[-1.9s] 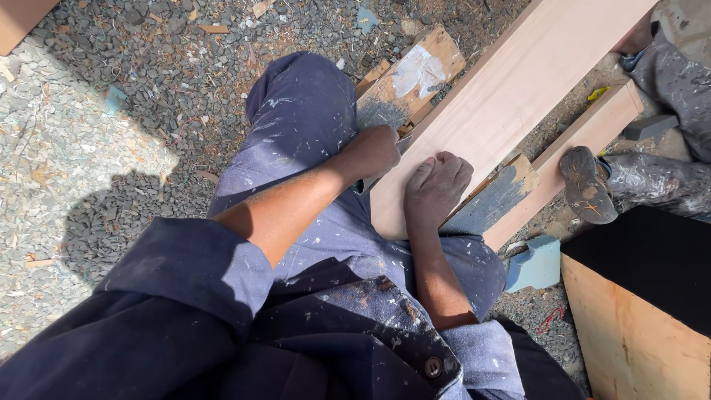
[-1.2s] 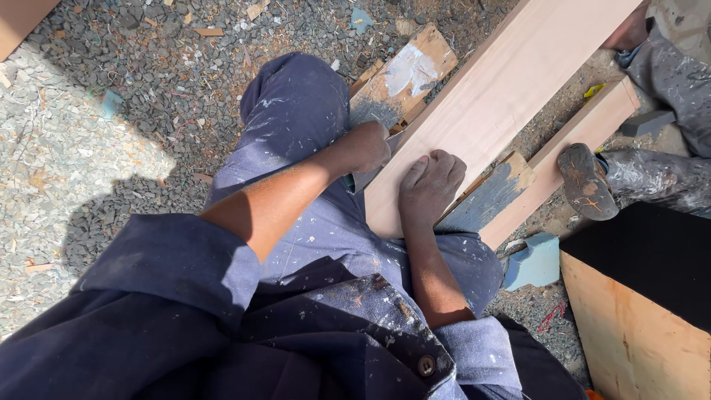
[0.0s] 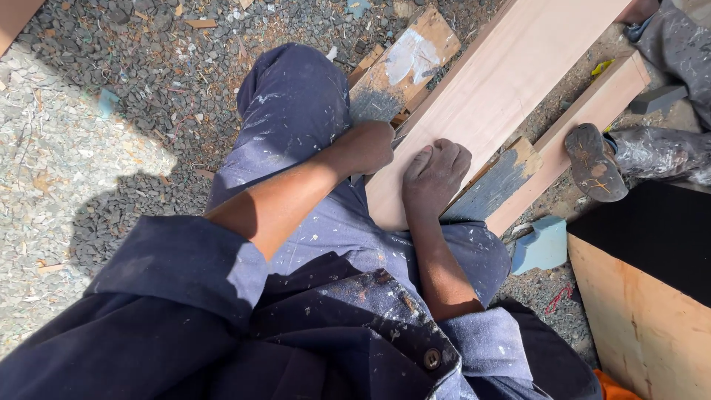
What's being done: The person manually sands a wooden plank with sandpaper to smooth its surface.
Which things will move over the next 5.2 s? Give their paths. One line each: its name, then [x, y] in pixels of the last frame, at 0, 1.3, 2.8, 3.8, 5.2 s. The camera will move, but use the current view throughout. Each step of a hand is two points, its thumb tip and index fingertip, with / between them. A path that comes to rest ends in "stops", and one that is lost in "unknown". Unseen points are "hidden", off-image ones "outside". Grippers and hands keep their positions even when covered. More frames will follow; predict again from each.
dark folded piece of sandpaper: [373, 159] [372, 161] [369, 164] [399, 161] [414, 139]
left hand: [381, 158]/[379, 160] [378, 155]/[377, 150] [380, 152]/[371, 164] [407, 169]/[394, 139] [431, 150]/[406, 126]
right hand: [427, 155]/[434, 149] [425, 155]/[432, 151] [425, 155]/[431, 149] [447, 159]/[449, 154] [451, 163]/[460, 158]

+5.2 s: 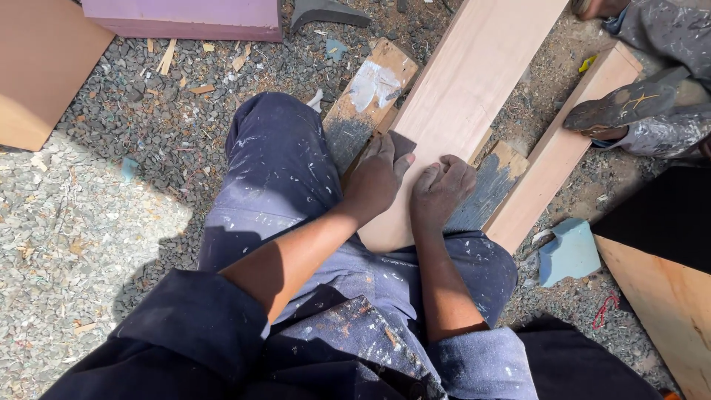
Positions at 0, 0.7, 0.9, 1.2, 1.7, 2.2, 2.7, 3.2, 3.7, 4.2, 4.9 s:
dark folded piece of sandpaper: [394, 152] [367, 156] [364, 166] [352, 147] [360, 169] [364, 170] [363, 170] [364, 172] [368, 166] [366, 168] [361, 173]
left hand: [410, 160]/[385, 141] [384, 146]/[375, 156] [367, 177]/[362, 170] [354, 155]/[349, 144] [359, 167]/[358, 170] [363, 172]/[365, 173] [366, 171]/[366, 173] [365, 170]/[367, 172] [368, 165]/[368, 167] stops

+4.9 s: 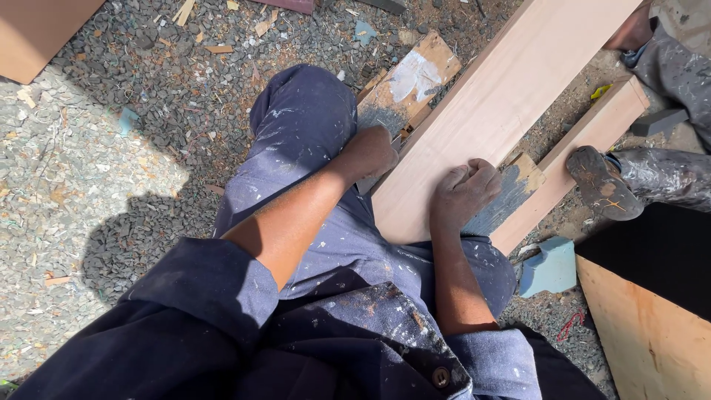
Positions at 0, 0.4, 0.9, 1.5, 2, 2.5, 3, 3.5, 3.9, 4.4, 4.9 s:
dark folded piece of sandpaper: [379, 167] [379, 167] [379, 168] [385, 166] [380, 167] [382, 166] [382, 165] [389, 162] [432, 116] [435, 122] [408, 152]
left hand: [387, 159]/[381, 162] [385, 161]/[384, 160] [385, 161]/[385, 159] [387, 161]/[386, 161] [387, 157]/[385, 157] [390, 158]/[385, 162] [387, 159]/[385, 161] [411, 151]/[399, 164] [451, 128]/[429, 106] [451, 134]/[431, 110] [420, 161]/[415, 147]
right hand: [462, 169]/[471, 165] [463, 170]/[472, 165] [461, 169]/[470, 164] [463, 168]/[472, 162] [462, 168]/[471, 161] [463, 168]/[471, 162] [462, 168]/[470, 163] [462, 169]/[470, 162] [459, 169]/[468, 164] [455, 172]/[465, 166] [451, 177]/[458, 173]

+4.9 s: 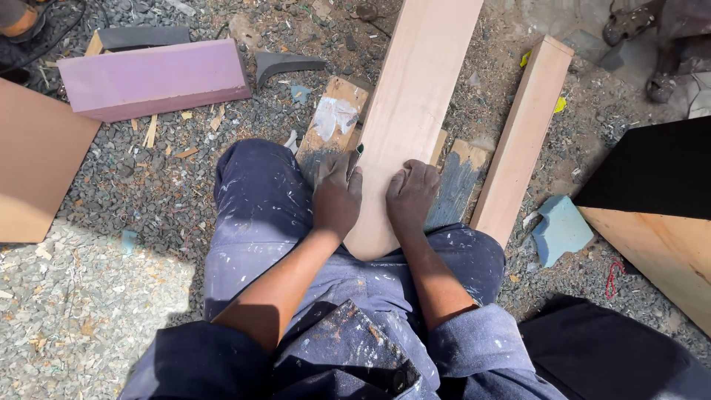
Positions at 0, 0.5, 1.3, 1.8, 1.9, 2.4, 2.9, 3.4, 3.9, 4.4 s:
dark folded piece of sandpaper: [350, 167] [384, 195] [400, 182] [398, 178] [398, 179] [399, 181] [413, 160] [437, 91] [414, 143] [402, 226]
left hand: [362, 171]/[356, 160] [382, 183]/[374, 173] [384, 198]/[343, 176] [382, 206]/[342, 186] [382, 207]/[342, 188] [386, 199]/[347, 187] [373, 146]/[354, 135] [359, 138]/[353, 141] [358, 137]/[353, 142] [357, 141]/[350, 147]
right hand: [401, 173]/[405, 167] [401, 187]/[401, 186] [396, 179]/[431, 173] [394, 178]/[431, 170] [394, 179]/[430, 169] [394, 181]/[425, 173] [405, 139]/[418, 116] [420, 80]/[440, 57] [395, 128]/[410, 104] [371, 199]/[388, 174]

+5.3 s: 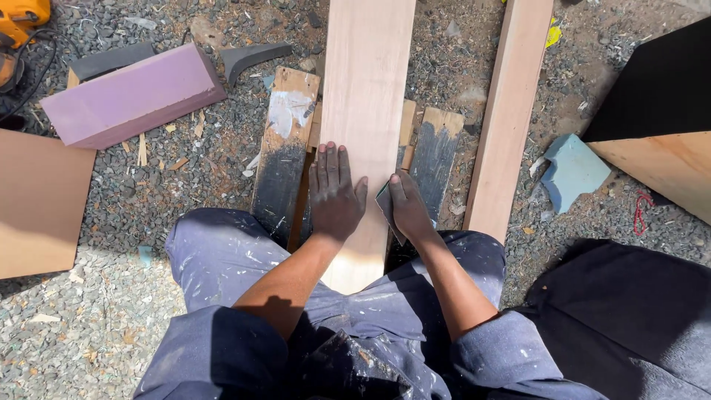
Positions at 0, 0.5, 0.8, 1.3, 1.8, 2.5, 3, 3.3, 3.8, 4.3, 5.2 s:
dark folded piece of sandpaper: [391, 209] [408, 195] [408, 165] [407, 195] [399, 205] [406, 175] [405, 195] [405, 183] [401, 159] [411, 153] [405, 230]
left hand: [365, 175]/[343, 147] [386, 166]/[374, 145] [384, 157]/[373, 138] [378, 150]/[375, 134] [380, 159]/[378, 132] [377, 152]/[374, 128] stops
right hand: [398, 169]/[390, 169] [397, 190]/[407, 175] [404, 166]/[406, 152] [402, 198]/[402, 181] [383, 204]/[412, 180] [398, 172]/[405, 155] [395, 200]/[402, 177] [411, 170]/[407, 165] [391, 152]/[410, 140] [395, 160]/[415, 136] [393, 228]/[405, 204]

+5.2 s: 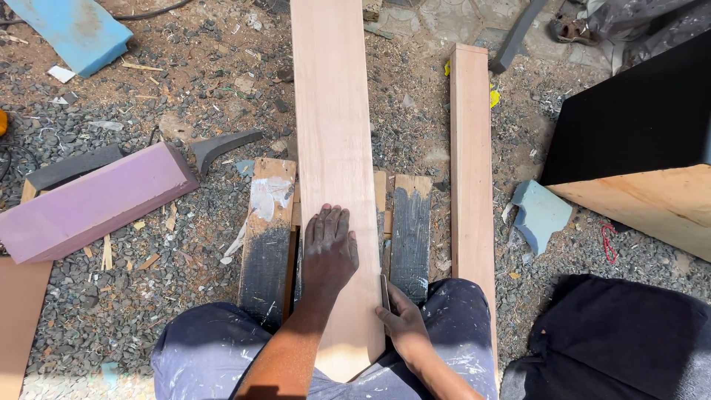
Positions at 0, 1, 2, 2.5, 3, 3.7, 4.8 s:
dark folded piece of sandpaper: [386, 302] [385, 300] [377, 258] [374, 230] [373, 235] [386, 275] [383, 298]
right hand: [374, 303]/[382, 274] [368, 313]/[379, 272] [359, 254]/[384, 230] [358, 228]/[379, 215] [360, 231]/[379, 214] [375, 271]/[380, 249] [358, 291]/[366, 272]

